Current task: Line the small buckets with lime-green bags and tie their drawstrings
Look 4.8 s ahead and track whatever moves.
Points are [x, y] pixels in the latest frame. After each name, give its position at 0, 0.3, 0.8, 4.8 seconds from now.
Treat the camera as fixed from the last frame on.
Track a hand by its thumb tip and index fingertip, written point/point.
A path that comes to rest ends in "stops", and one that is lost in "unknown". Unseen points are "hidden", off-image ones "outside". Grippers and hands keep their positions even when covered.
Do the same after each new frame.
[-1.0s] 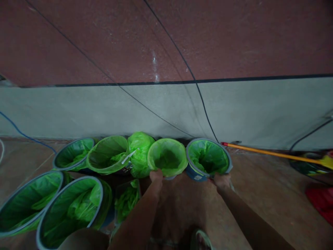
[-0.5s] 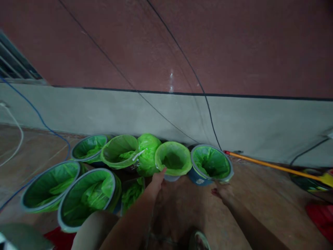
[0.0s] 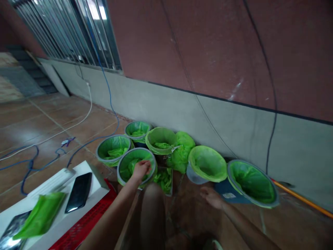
round black waste bin: [162, 146] [162, 146] [161, 143] [212, 217]
lime-green drawstring bag: [161, 140] [161, 140] [160, 139] [213, 215]
left hand: [152, 163]/[152, 164] [133, 168]/[134, 167] [150, 143]/[149, 145] [192, 158]/[192, 160]

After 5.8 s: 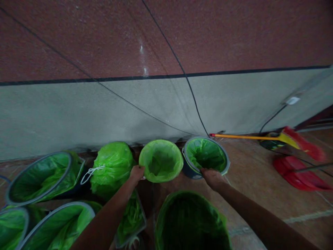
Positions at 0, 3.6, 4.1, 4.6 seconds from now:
small white bucket with green liner: [161, 161] [164, 169] stops
small blue bucket with green liner: [205, 158] [209, 166] stops
lime-green drawstring bag: [191, 222] [185, 225] [183, 223] [187, 221]
left hand: [145, 168]/[146, 170] [148, 214]/[153, 204] [159, 202]/[161, 207] [152, 201]/[157, 200]
right hand: [205, 174]/[201, 175] [226, 216]/[223, 212] [213, 208]/[215, 215] [229, 209]/[221, 203]

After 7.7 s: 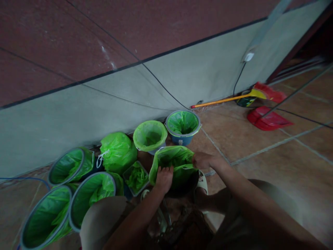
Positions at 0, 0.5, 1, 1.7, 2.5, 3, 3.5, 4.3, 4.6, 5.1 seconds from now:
lime-green drawstring bag: [174, 167] [171, 165] [175, 166] [172, 166] [174, 168] [174, 171] stops
left hand: [170, 176]/[173, 169] [168, 170]/[169, 169] [170, 169]/[172, 173] [179, 179]/[178, 174] [161, 151]/[162, 151] [160, 150]/[162, 150] [166, 158]/[168, 159] [168, 158]/[170, 162] [171, 159]/[172, 163] [170, 158]/[173, 152]
right hand: [197, 166]/[196, 168] [185, 166]/[180, 161] unknown

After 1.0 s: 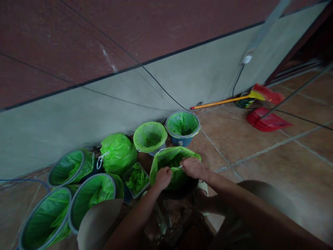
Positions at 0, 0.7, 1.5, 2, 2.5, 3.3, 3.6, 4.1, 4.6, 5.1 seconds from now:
lime-green drawstring bag: [175, 167] [172, 167] [174, 169] [174, 172] [173, 174] [172, 174] [173, 175] [174, 173] [173, 167] [169, 169]
left hand: [170, 170]/[172, 174] [179, 180]/[178, 175] [161, 152]/[162, 152] [159, 151]/[162, 151] [166, 159]/[168, 160] [168, 159]/[170, 163] [171, 160]/[172, 164] [169, 159]/[172, 153] [161, 145]/[164, 147] [152, 135]/[155, 135]

